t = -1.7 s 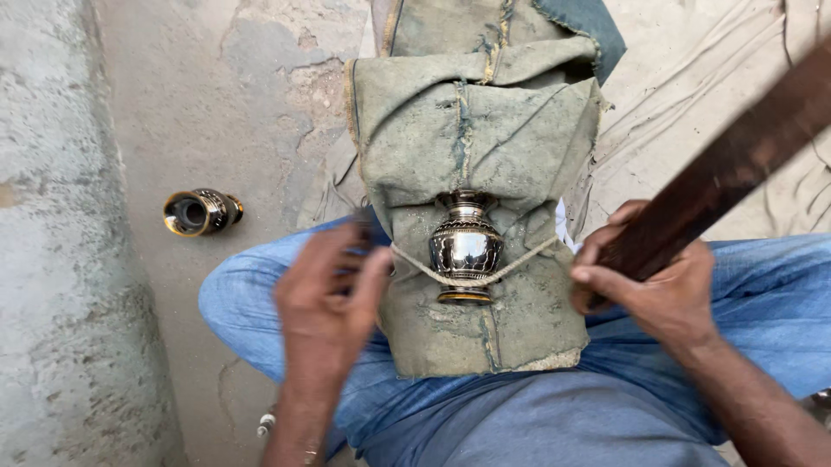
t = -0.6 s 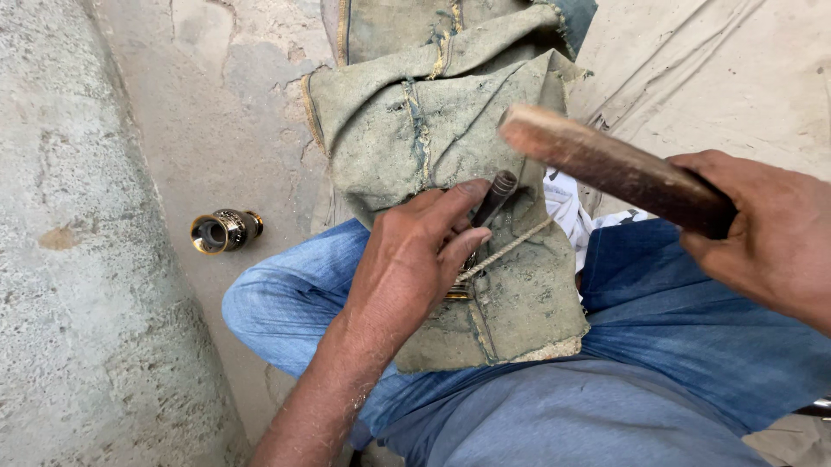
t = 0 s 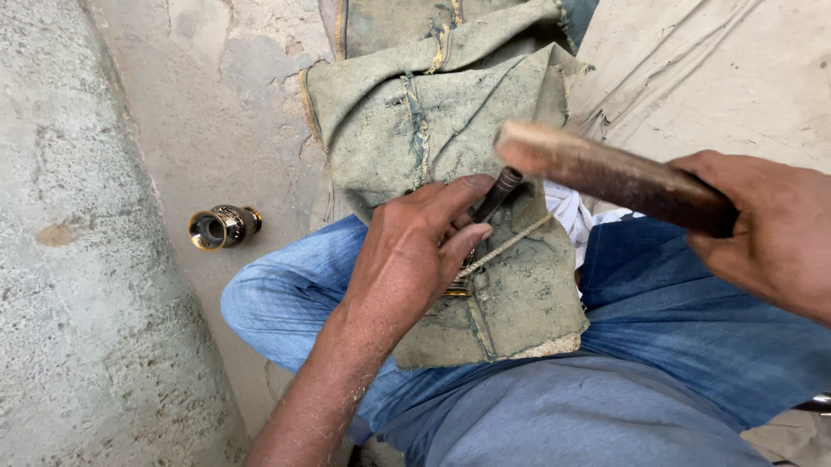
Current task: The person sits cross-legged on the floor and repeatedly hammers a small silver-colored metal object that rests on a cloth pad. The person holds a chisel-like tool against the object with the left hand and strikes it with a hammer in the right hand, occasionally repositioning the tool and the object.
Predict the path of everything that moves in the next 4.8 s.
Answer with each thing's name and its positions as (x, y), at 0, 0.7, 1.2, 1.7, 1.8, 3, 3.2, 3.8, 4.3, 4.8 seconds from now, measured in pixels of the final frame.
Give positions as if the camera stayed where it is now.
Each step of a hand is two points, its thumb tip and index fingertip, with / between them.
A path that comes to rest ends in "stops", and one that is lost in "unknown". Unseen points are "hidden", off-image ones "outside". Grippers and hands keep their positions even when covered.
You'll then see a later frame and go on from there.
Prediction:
dark wooden mallet stick: (614, 176) (663, 115) (615, 172) (634, 139) (617, 158) (625, 158) (611, 165) (662, 123) (749, 95) (639, 186)
left hand: (489, 236)/(488, 182) (486, 236)/(486, 181) (489, 233)/(487, 177) (491, 231)/(491, 175) (492, 231)/(493, 176) (487, 229)/(481, 177) (488, 228)/(483, 176) (490, 231)/(488, 179) (493, 234)/(494, 180) (496, 236)/(504, 180)
right hand: (688, 225)/(673, 176) (670, 220)/(657, 176) (677, 215)/(671, 169) (677, 209)/(680, 173) (674, 210)/(673, 170) (685, 205)/(681, 155) (683, 209)/(676, 164) (685, 211)/(681, 169) (689, 211)/(692, 166) (693, 224)/(699, 175)

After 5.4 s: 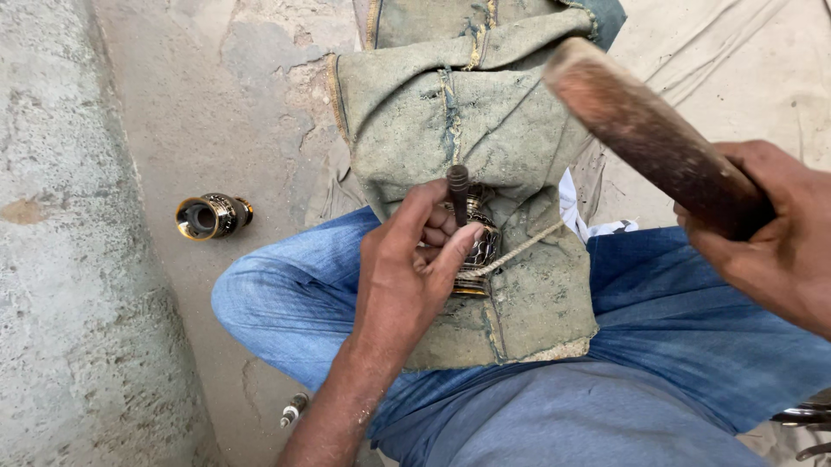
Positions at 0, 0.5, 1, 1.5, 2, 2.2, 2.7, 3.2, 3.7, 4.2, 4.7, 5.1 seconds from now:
dark wooden mallet stick: (658, 139) (628, 120) (641, 121) (630, 143) (562, 156) (586, 111) (663, 144) (678, 179) (713, 140) (696, 161) (713, 111) (739, 87)
dark metal chisel: (460, 197) (469, 201) (479, 203) (489, 203) (498, 203) (503, 203) (506, 205) (506, 205) (509, 201) (512, 200) (507, 199) (451, 212)
left hand: (479, 234)/(455, 187) (483, 237)/(459, 186) (492, 239)/(469, 184) (498, 243)/(481, 186) (503, 244)/(492, 189) (503, 249)/(495, 189) (507, 249)/(500, 189) (505, 248)/(499, 184) (505, 247)/(505, 184) (505, 243)/(508, 186) (500, 243)/(499, 186) (464, 249)/(452, 189)
right hand: (692, 219)/(695, 174) (732, 167)/(706, 107) (731, 177)/(709, 120) (721, 190)/(693, 129) (676, 187)/(648, 128) (668, 183)/(660, 126) (726, 198)/(720, 136) (749, 200)/(746, 148) (762, 204)/(754, 168) (746, 211)/(750, 145) (744, 192)/(754, 143) (694, 222)/(713, 168)

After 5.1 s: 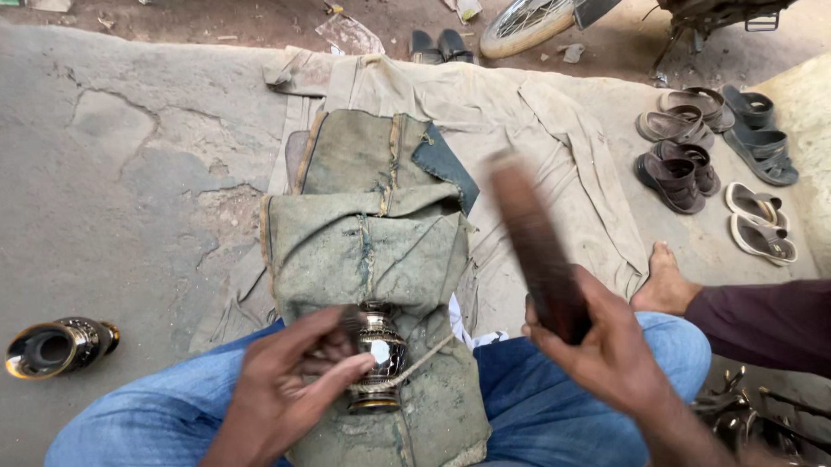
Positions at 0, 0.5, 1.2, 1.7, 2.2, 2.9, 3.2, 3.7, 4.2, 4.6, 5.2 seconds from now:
dark wooden mallet stick: (538, 246) (512, 267) (436, 252) (436, 250) (479, 249) (530, 270) (518, 269) (534, 278) (465, 281) (484, 249) (492, 248)
dark metal chisel: (352, 332) (341, 330) (257, 330) (149, 293) (334, 302) (372, 317) (365, 313) (371, 305) stops
left hand: (363, 366)/(353, 312) (386, 353)/(339, 307) (267, 343)/(254, 321) (168, 298)/(157, 271) (359, 329)/(349, 297) (379, 348)/(366, 303) (377, 346)/(361, 305) (382, 337)/(369, 302) stops
right hand: (530, 335)/(534, 297) (437, 362)/(441, 344) (419, 354)/(419, 325) (419, 334)/(416, 307) (425, 360)/(431, 336) (508, 359)/(513, 334) (507, 355)/(511, 331) (509, 358)/(512, 330) (531, 323)/(512, 287) (527, 313)/(506, 280) (521, 324)/(503, 280)

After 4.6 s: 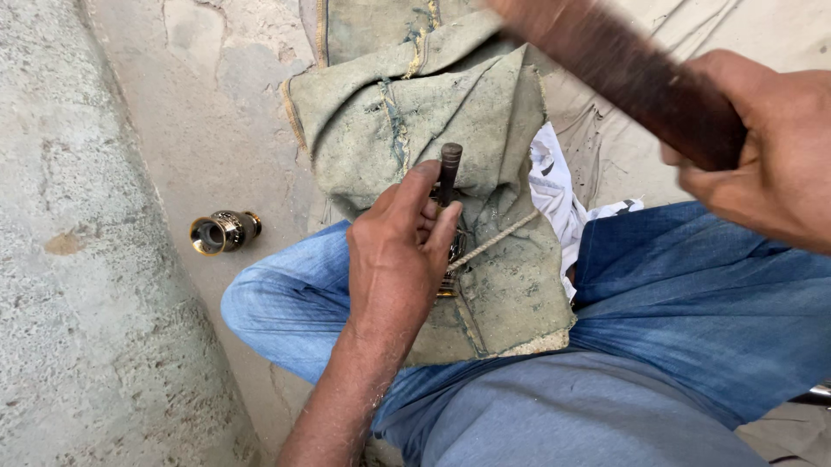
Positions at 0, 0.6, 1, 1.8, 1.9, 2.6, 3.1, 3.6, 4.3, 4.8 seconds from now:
dark wooden mallet stick: (621, 71) (635, 66) (576, 126) (555, 108) (651, 53) (717, 144) (764, 120) (627, 137) (649, 128) (689, 81)
dark metal chisel: (447, 175) (452, 174) (455, 173) (465, 172) (467, 171) (361, 214) (465, 199) (487, 199) (489, 196) (481, 193)
left hand: (456, 212)/(438, 168) (459, 210)/(441, 165) (461, 211)/(444, 163) (469, 210)/(457, 158) (469, 210)/(457, 158) (395, 239)/(364, 205) (474, 237)/(457, 181) (483, 238)/(476, 181) (485, 239)/(483, 178) (479, 235)/(472, 172)
right hand: (691, 160)/(658, 114) (677, 177)/(651, 116) (678, 170)/(650, 116) (648, 163)/(632, 115) (647, 160)/(632, 110) (665, 206)/(685, 157) (675, 235)/(701, 167) (662, 235)/(683, 190) (668, 235)/(676, 205) (674, 206)/(683, 172)

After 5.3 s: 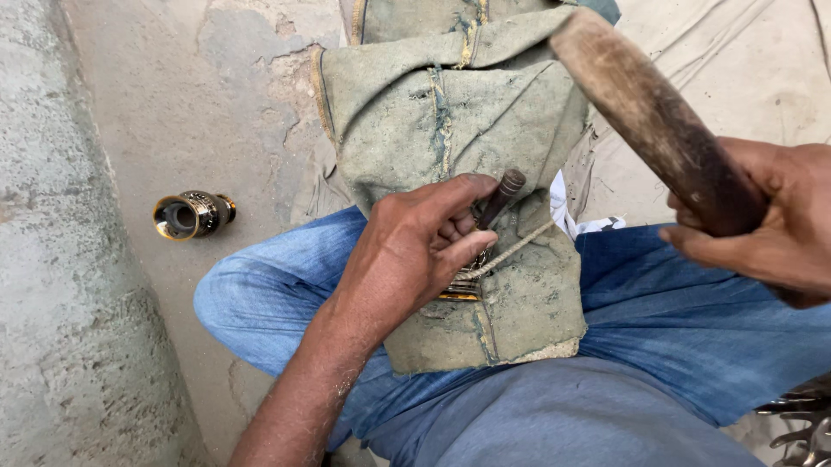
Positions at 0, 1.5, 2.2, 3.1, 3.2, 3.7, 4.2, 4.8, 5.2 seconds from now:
dark wooden mallet stick: (662, 123) (671, 113) (677, 106) (645, 126) (706, 100) (718, 93) (711, 87) (644, 140) (626, 177)
right hand: (664, 251)/(678, 216) (677, 221)/(665, 186) (684, 218)/(669, 180) (690, 210)/(676, 169) (688, 208)/(673, 167) (692, 209)/(688, 169) (689, 205)/(677, 158) (680, 223)/(673, 193) (681, 221)/(677, 187)

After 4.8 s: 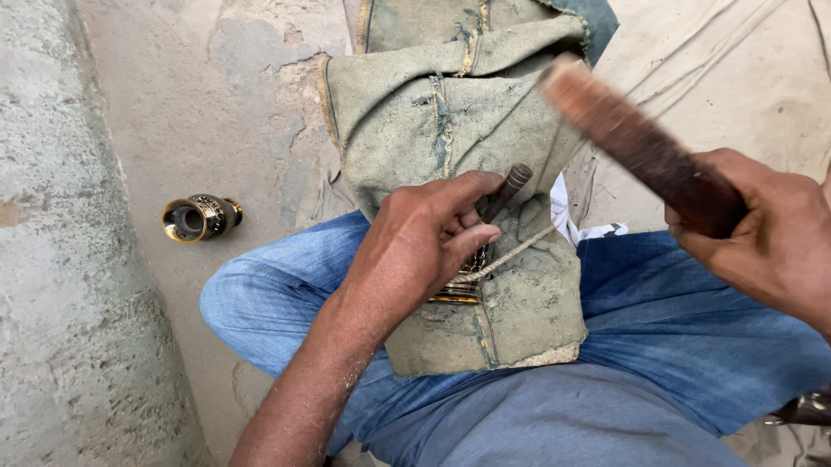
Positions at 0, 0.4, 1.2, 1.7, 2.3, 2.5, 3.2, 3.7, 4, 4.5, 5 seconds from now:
dark wooden mallet stick: (645, 147) (627, 183) (649, 155) (643, 150) (625, 181) (631, 183) (634, 163) (743, 124) (633, 173) (678, 130) (642, 128)
right hand: (682, 229)/(674, 199) (683, 227)/(679, 193) (670, 233)/(667, 190) (682, 238)/(671, 201) (676, 230)/(678, 196) (679, 242)/(664, 206) (682, 225)/(674, 177) (679, 222)/(673, 169) (689, 231)/(677, 187) (684, 222)/(688, 184) (679, 217)/(677, 173)

